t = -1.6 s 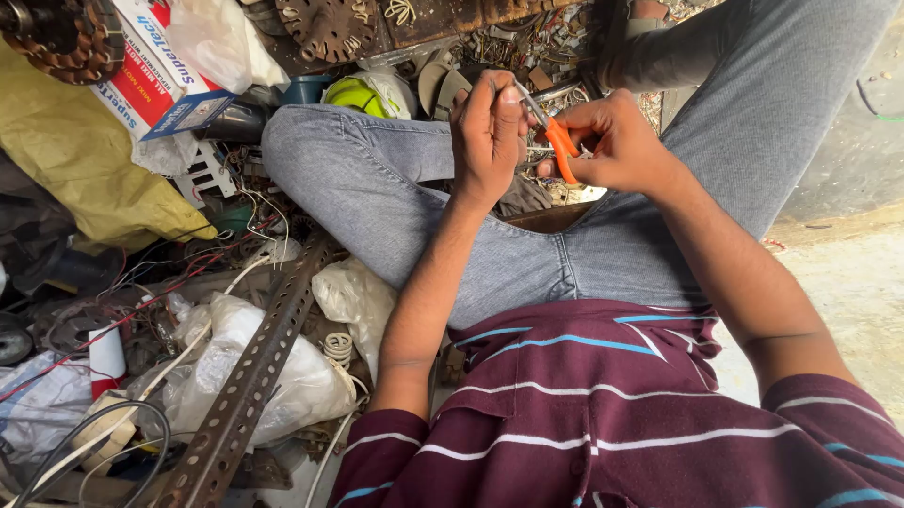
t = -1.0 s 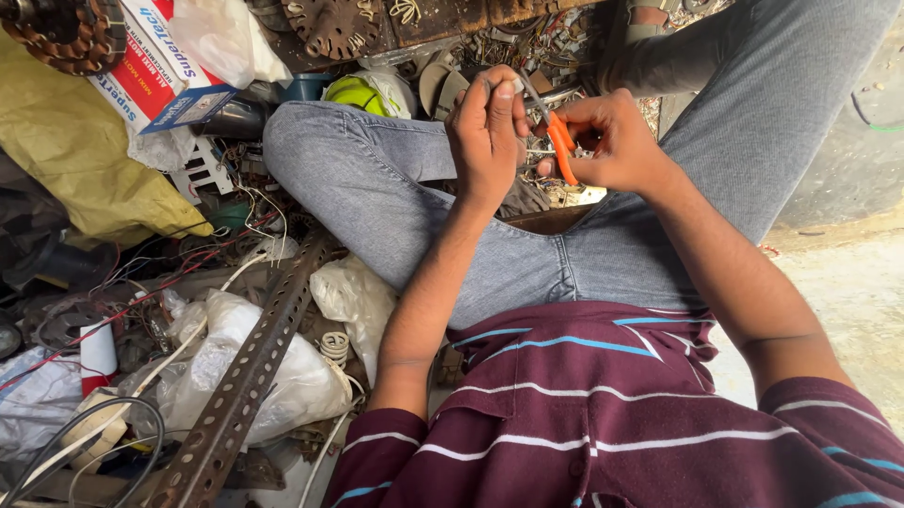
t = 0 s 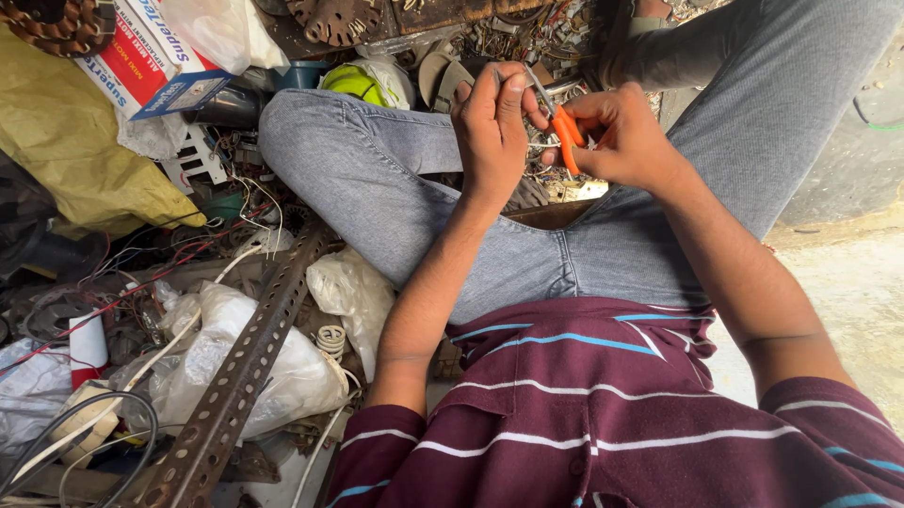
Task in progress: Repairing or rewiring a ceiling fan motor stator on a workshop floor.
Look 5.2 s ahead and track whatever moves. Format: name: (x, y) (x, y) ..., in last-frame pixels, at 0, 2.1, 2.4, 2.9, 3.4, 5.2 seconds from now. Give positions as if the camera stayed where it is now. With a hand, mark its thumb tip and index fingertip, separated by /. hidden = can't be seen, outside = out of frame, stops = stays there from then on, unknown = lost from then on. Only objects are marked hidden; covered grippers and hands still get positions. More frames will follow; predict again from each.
orange-handled scissors: (562, 126) hidden (593, 89) (594, 78) (555, 129) outside
left hand: (520, 74)/(532, 82) outside (565, 101)/(557, 86) (541, 95)/(544, 102) (528, 78)/(533, 82) outside
right hand: (545, 158)/(565, 142) outside (578, 89)/(600, 54) (564, 110)/(594, 62) (537, 164)/(543, 119) outside

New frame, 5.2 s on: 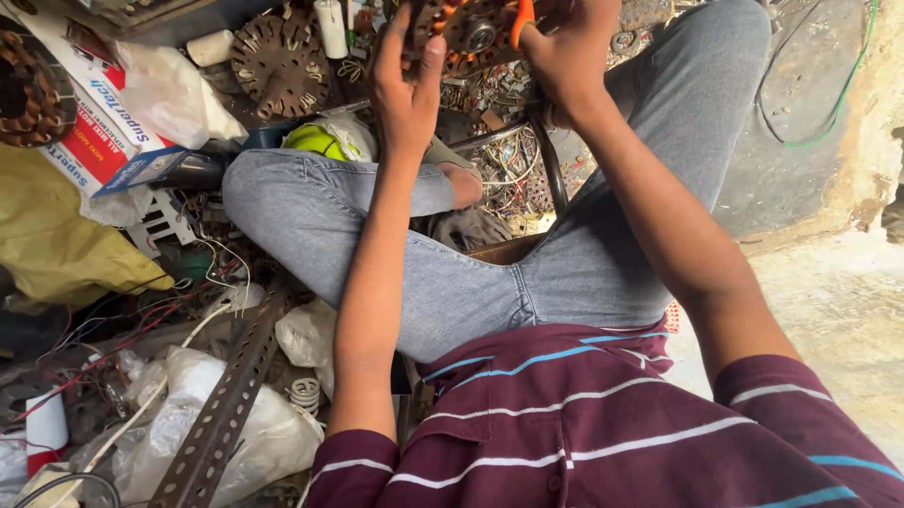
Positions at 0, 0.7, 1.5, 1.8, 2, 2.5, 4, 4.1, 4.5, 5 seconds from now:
orange-handled scissors: (523, 17) outside (514, 151) (506, 180) (506, 193) (511, 187) hidden hidden (575, 105) (567, 110)
fan stator with orange copper coils and shaft: (470, 28) (491, 27) stops
left hand: (432, 39)/(415, 5) (420, 54)/(407, 34) (473, 156)/(476, 167) (460, 153)/(464, 162) (467, 153)/(469, 157) (465, 151)/(471, 155) (414, 60)/(415, 46) (425, 72)/(429, 58) (505, 121)/(521, 136) (515, 122)/(525, 137)
right hand: (518, 10)/outside outside (485, 156)/(507, 140) (492, 211)/(506, 181) (494, 232)/(500, 202) (500, 220)/(529, 202) unknown

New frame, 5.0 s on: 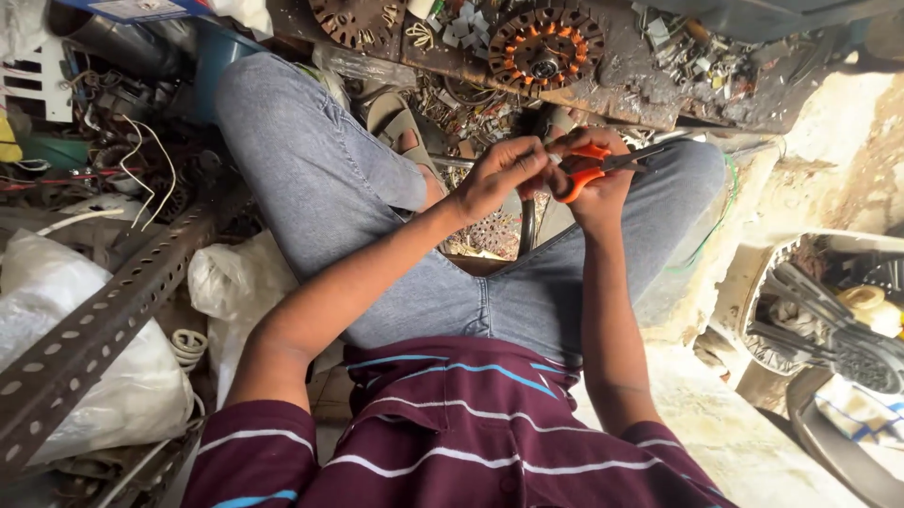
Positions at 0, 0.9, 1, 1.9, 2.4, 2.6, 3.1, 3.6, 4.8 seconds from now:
orange-handled scissors: (590, 169) (591, 159) (582, 159) (550, 179) (554, 179) (553, 181) (559, 186) (562, 184) (551, 174)
small white insulation paper piece: hidden (547, 157) (548, 154) hidden hidden hidden hidden hidden (538, 125)
left hand: (542, 159)/(543, 175) (546, 157)/(542, 149) (541, 156)/(537, 151) (529, 135)/(530, 133) (529, 133)/(533, 135) (533, 135)/(534, 133) (540, 140)/(538, 145) (541, 137)/(538, 154) (533, 127)/(542, 120)
right hand: (547, 173)/(578, 147) (555, 159)/(579, 148) (549, 159)/(577, 149) (530, 212)/(543, 191) (537, 211)/(546, 189) (533, 213)/(549, 194) (538, 220)/(547, 197) (546, 214)/(575, 207) (530, 202)/(547, 183)

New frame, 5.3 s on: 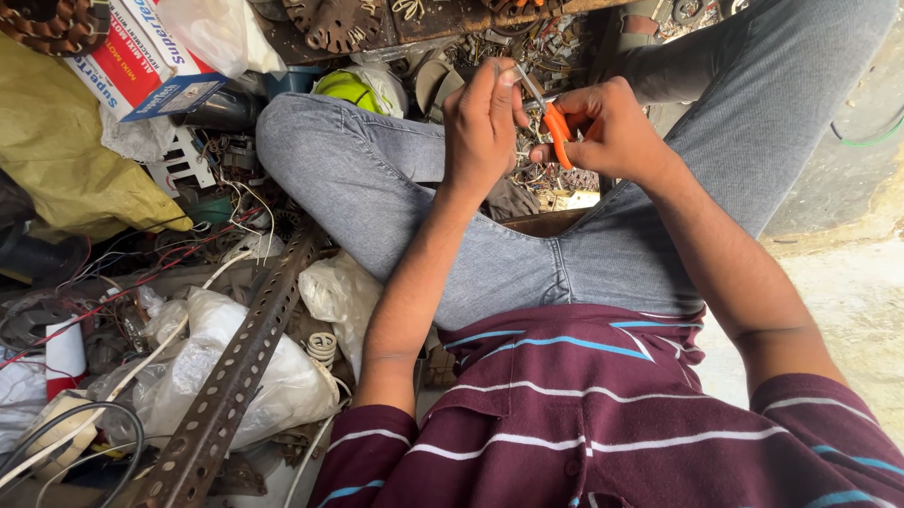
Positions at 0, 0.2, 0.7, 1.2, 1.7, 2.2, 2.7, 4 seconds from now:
orange-handled scissors: (554, 121) (550, 123) (575, 92) (555, 96) (551, 97) (545, 104) (546, 144) (525, 137)
small white insulation paper piece: (508, 69) (511, 72) (437, 23) hidden hidden hidden hidden (264, 316)
left hand: (510, 72)/(520, 69) (511, 75)/(521, 81) (436, 27)/(438, 21) outside outside (417, 5)/outside (246, 310)/(241, 306) (272, 311)/(270, 307)
right hand: (537, 156)/(560, 141) (536, 155)/(565, 140) (545, 125)/(569, 110) (527, 126)/(556, 110) (528, 125)/(556, 106) (527, 130)/(543, 110) (526, 159)/(538, 138) (507, 159)/(517, 131)

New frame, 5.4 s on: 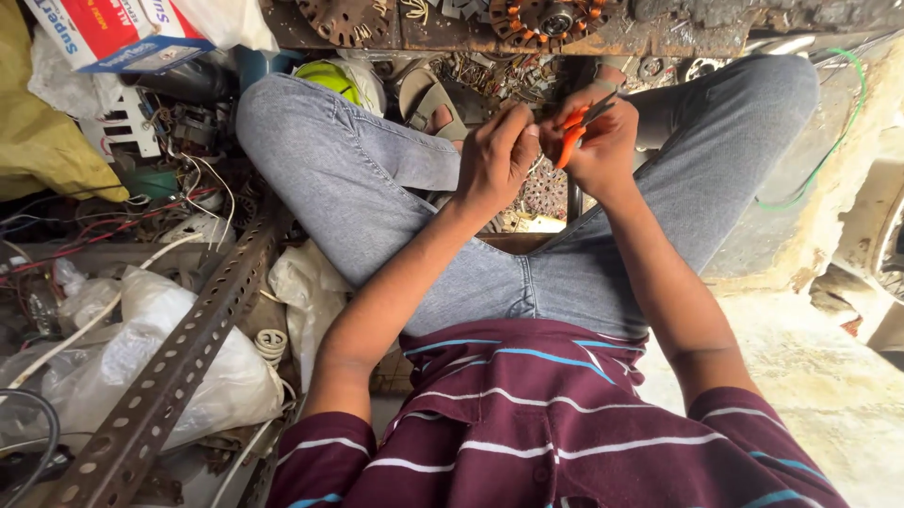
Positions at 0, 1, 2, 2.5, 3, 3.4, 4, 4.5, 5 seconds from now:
orange-handled scissors: (576, 127) (560, 153) (757, 100) (747, 93) (732, 85) (708, 76) (694, 86) (694, 83) (744, 33)
small white insulation paper piece: hidden hidden (519, 105) (544, 133) (564, 141) (640, 158) hidden hidden hidden
left hand: (535, 125)/(529, 124) (519, 101)/(529, 110) (513, 105)/(518, 104) (541, 132)/(537, 134) (560, 143)/(556, 143) (641, 150)/(641, 137) (679, 133)/(673, 125) (677, 119)/(678, 109) (567, 151)/(562, 147)
right hand: (545, 128)/(566, 118) (531, 185)/(537, 159) (702, 114)/(751, 100) (718, 108)/(768, 96) (707, 104)/(756, 90) (699, 82)/(733, 88) (692, 105)/(711, 94) (702, 108)/(710, 90) (568, 156)/(575, 144)

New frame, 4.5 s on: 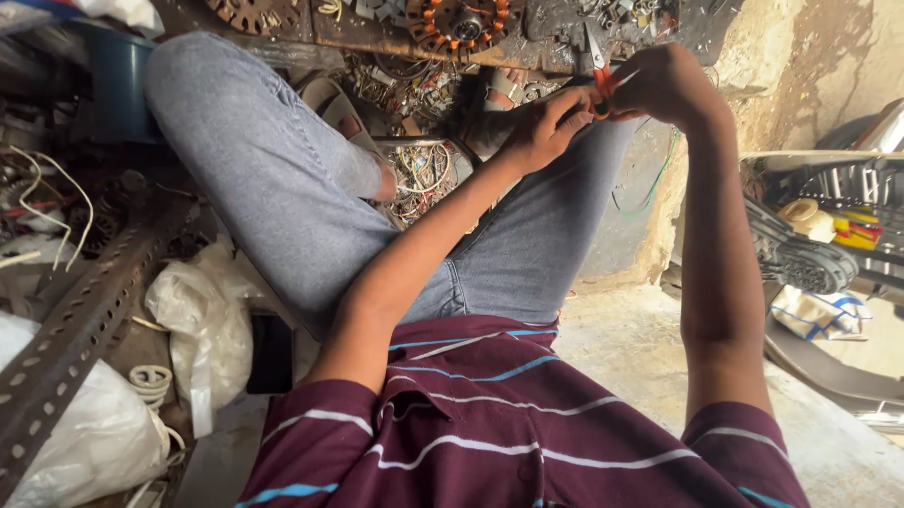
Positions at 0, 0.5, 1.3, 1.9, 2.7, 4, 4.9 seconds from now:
orange-handled scissors: (603, 79) (638, 42) stops
fan stator with orange copper coils and shaft: (463, 18) (463, 18) (451, 29) (457, 34) (451, 47) (452, 52) (452, 69)
small white insulation paper piece: hidden hidden (497, 27) (474, 56) hidden hidden hidden
left hand: (592, 114)/(592, 104) (495, 152)/(489, 148) (457, 29)/outside (452, 55)/(442, 30) (446, 75)/(428, 45) (451, 74)/(434, 57) (445, 88)/(421, 72)
right hand: (613, 102)/(618, 85) (496, 157)/(501, 143) (510, 42)/(518, 43) (493, 70)/(490, 65) (465, 82)/(471, 67) (461, 95)/(461, 66) (479, 97)/(460, 85)

